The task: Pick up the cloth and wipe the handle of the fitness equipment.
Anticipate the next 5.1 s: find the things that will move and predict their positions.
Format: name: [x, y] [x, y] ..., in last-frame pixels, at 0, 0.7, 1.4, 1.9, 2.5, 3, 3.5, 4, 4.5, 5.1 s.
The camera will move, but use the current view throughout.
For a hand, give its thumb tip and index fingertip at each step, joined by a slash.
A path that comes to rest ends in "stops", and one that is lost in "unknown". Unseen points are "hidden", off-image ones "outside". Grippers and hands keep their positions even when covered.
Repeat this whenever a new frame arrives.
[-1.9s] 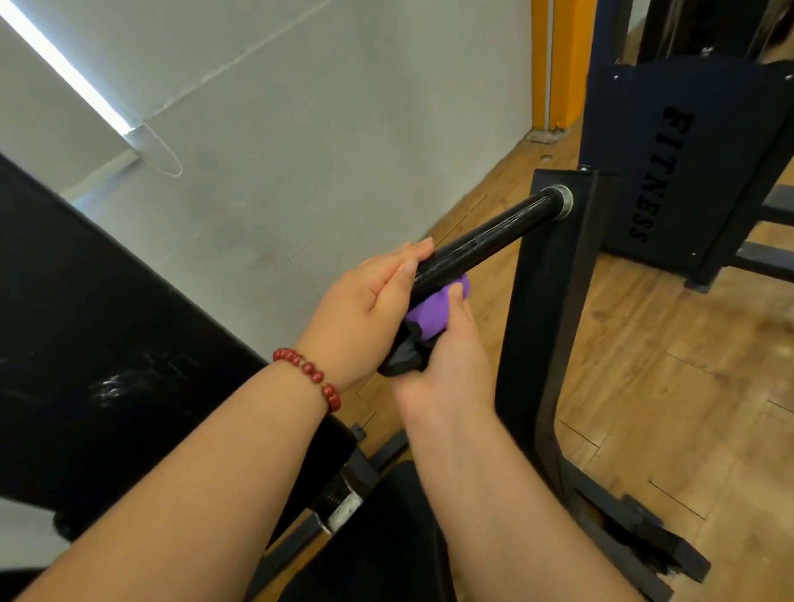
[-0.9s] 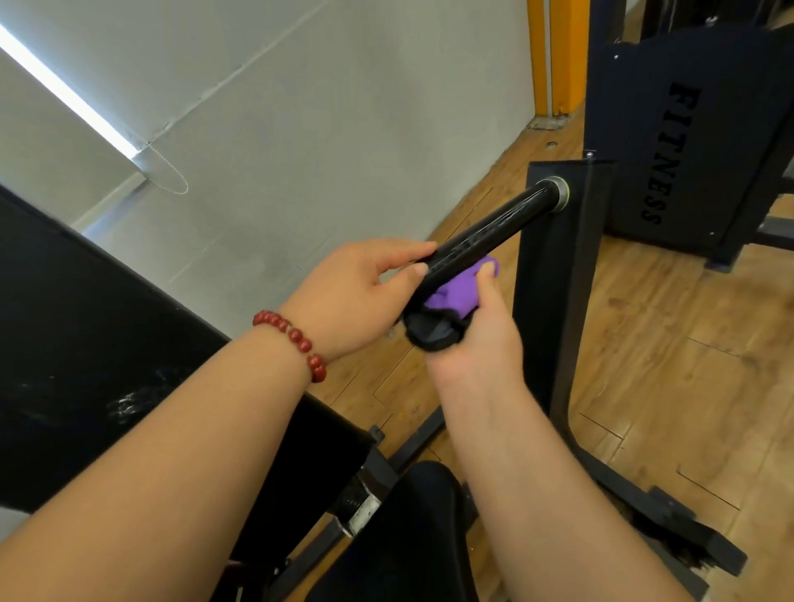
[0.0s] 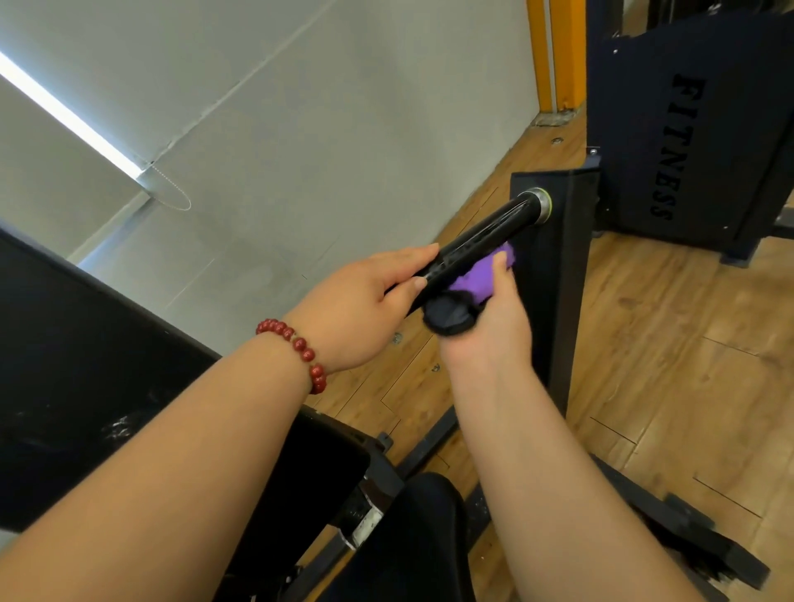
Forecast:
purple and black cloth: [469, 287] [486, 282] [500, 265] [542, 268] [578, 209] [580, 180] [569, 225] [578, 215] [579, 235] [583, 293]
left hand: [422, 274]/[445, 239] [454, 258]/[471, 219] [454, 257]/[473, 218] [460, 250]/[477, 210] [519, 208]/[524, 173] [520, 212]/[529, 172] [519, 214]/[530, 172] [522, 218]/[522, 189] [510, 246]/[522, 196] [512, 240]/[516, 200]
right hand: [489, 252]/[473, 252] [507, 244]/[487, 245] [519, 231]/[509, 228] [555, 234]/[555, 225] [591, 199]/[597, 167] [579, 186]/[608, 145] [563, 232]/[591, 188] [586, 209]/[603, 177] [584, 237]/[606, 205] [583, 299]/[598, 274]

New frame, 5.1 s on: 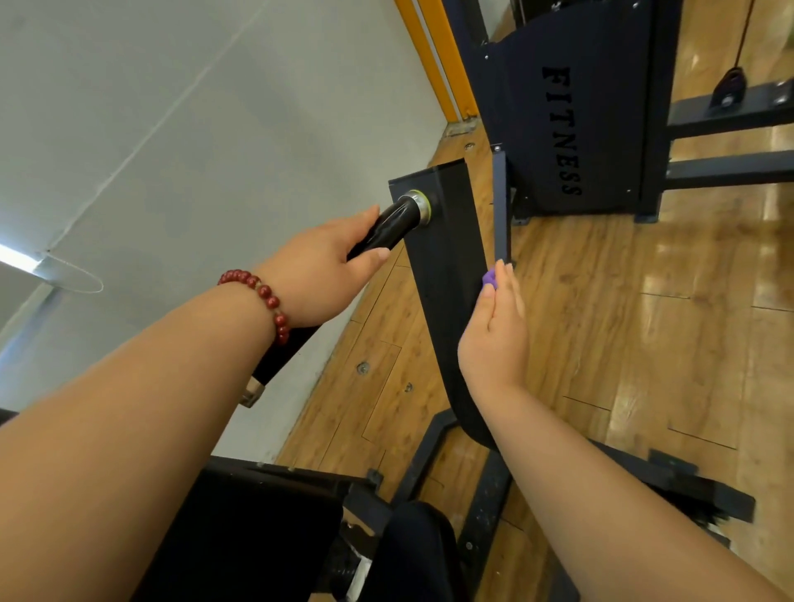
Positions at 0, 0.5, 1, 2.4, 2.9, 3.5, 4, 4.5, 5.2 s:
purple and black cloth: [489, 281] [476, 268] [445, 263] [416, 281] [419, 275] [414, 273] [456, 351] [418, 286] [425, 309]
left hand: [389, 245]/[389, 205] [367, 261]/[371, 216] [366, 261]/[365, 218] [272, 310]/[282, 282] [265, 316]/[277, 289] [266, 324]/[272, 308] [268, 327]/[268, 308] [266, 331]/[265, 320] [277, 320]/[302, 325]
right hand: [489, 286]/[499, 258] [481, 273]/[493, 239] [444, 278]/[464, 226] [444, 318]/[422, 290] [439, 338]/[419, 303] [428, 333]/[398, 296] [455, 401]/[409, 381] [443, 343]/[408, 306] [431, 360]/[393, 329]

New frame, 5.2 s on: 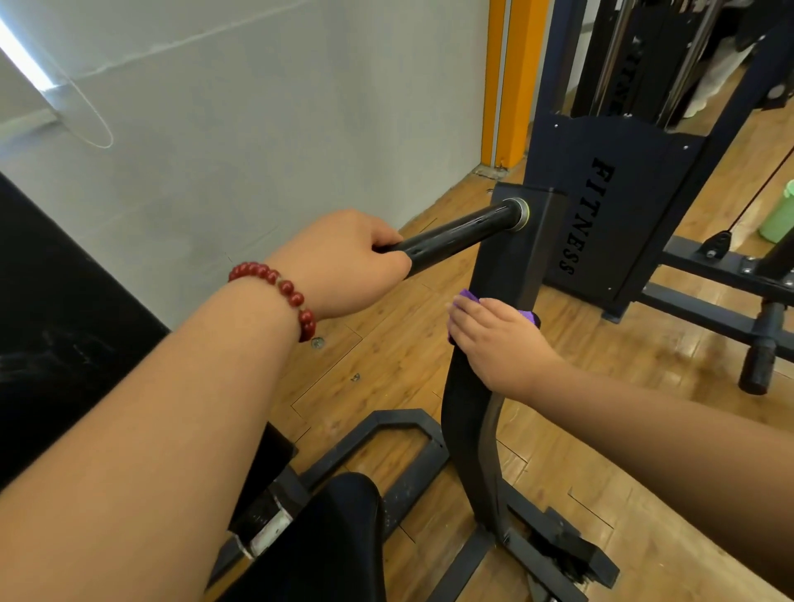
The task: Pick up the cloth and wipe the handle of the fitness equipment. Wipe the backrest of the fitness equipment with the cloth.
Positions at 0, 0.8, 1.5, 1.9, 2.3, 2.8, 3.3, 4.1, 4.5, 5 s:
purple and black cloth: [478, 302] [480, 379] [492, 300] [509, 308] [511, 312] [489, 430] [450, 586] outside outside outside
left hand: [410, 247]/[416, 263] [405, 247]/[417, 230] [405, 251]/[416, 229] [405, 249]/[416, 226] [403, 251]/[392, 232] [460, 482]/[452, 445] outside outside outside outside
right hand: [464, 346]/[440, 307] [465, 422]/[426, 394] [482, 333]/[489, 292] [482, 319]/[535, 277] [504, 339]/[522, 280] [523, 444]/[496, 419] [489, 601]/[457, 575] outside outside outside

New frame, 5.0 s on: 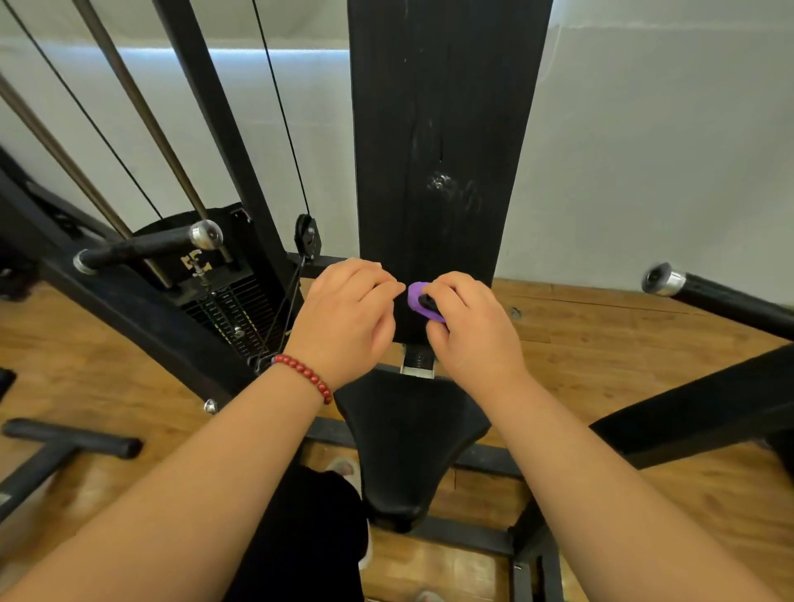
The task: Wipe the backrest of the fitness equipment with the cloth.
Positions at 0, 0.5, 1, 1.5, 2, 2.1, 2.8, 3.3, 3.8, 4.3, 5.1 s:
purple and black cloth: [422, 300] [424, 176] [442, 3] outside outside outside outside outside outside outside outside
left hand: [388, 303]/[395, 290] [388, 172]/[397, 162] [393, 5]/outside outside outside outside outside outside outside outside outside
right hand: [432, 324]/[427, 294] [432, 202]/[429, 173] [452, 34]/outside outside outside outside outside outside outside outside outside

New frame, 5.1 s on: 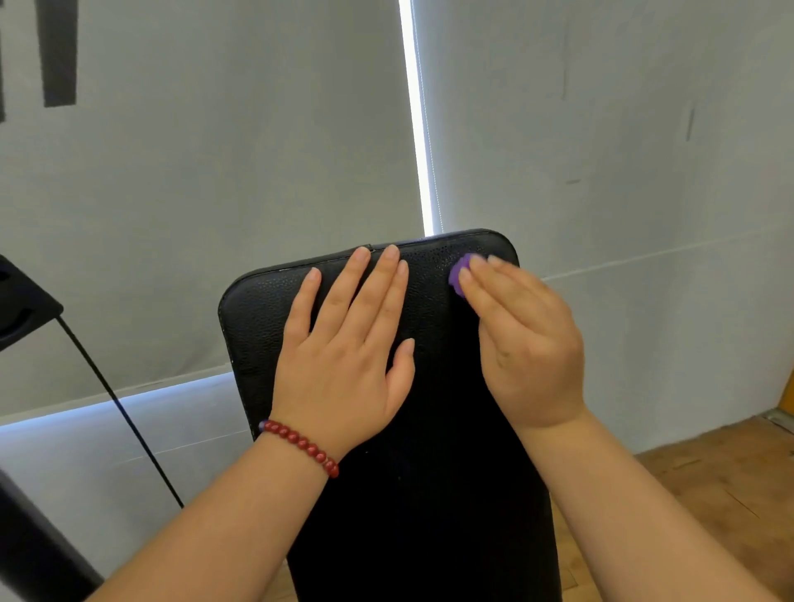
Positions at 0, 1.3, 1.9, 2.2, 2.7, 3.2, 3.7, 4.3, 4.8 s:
purple and black cloth: [463, 273] [485, 244] [498, 317] [498, 307] [495, 344] [459, 317] [460, 313] [490, 362] [502, 326]
left hand: [398, 329]/[389, 256] [438, 320]/[427, 248] [450, 343]/[447, 268] [456, 360]/[449, 281] [449, 381]/[444, 302] [430, 367]/[416, 289] [422, 380]/[410, 304] [446, 389]/[440, 317] [447, 393]/[441, 320]
right hand: [493, 283]/[474, 261] [519, 259]/[504, 234] [509, 338]/[503, 317] [517, 324]/[507, 305] [519, 357]/[502, 336] [489, 320]/[473, 302] [492, 316]/[475, 304] [521, 371]/[499, 355] [532, 335]/[514, 319]

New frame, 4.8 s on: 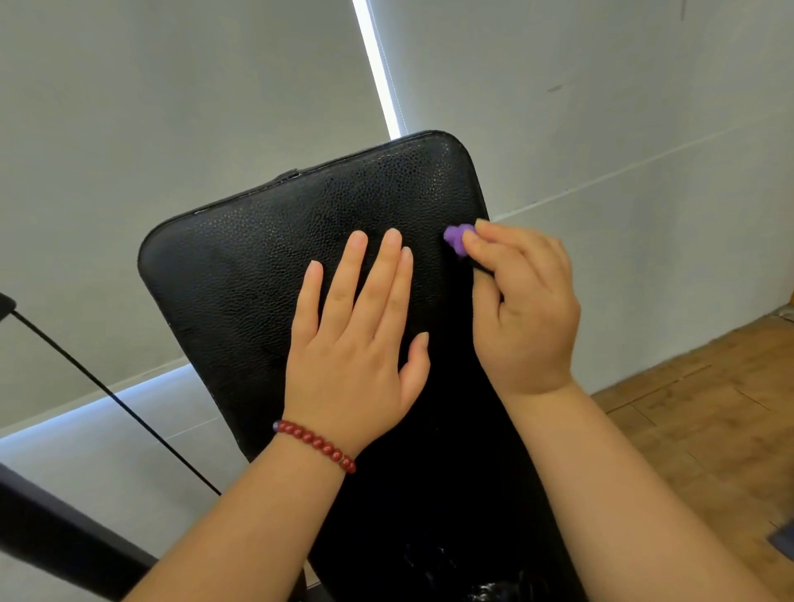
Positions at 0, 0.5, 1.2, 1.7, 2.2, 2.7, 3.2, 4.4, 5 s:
purple and black cloth: [460, 240] [474, 266] [471, 310] [470, 338] [472, 375] [497, 410] [506, 400] [536, 433] [550, 469]
left hand: [412, 324]/[391, 244] [424, 333]/[409, 253] [433, 366]/[424, 292] [424, 390]/[420, 317] [419, 404]/[412, 332] [432, 415]/[433, 346] [442, 429]/[450, 359] [475, 461]/[485, 397] [478, 469]/[495, 409]
right hand: [493, 244]/[472, 230] [515, 282]/[492, 258] [495, 329]/[484, 301] [478, 367]/[468, 335] [479, 393]/[467, 362] [495, 422]/[502, 396] [502, 416]/[510, 386] [533, 448]/[556, 427] [541, 481]/[571, 460]

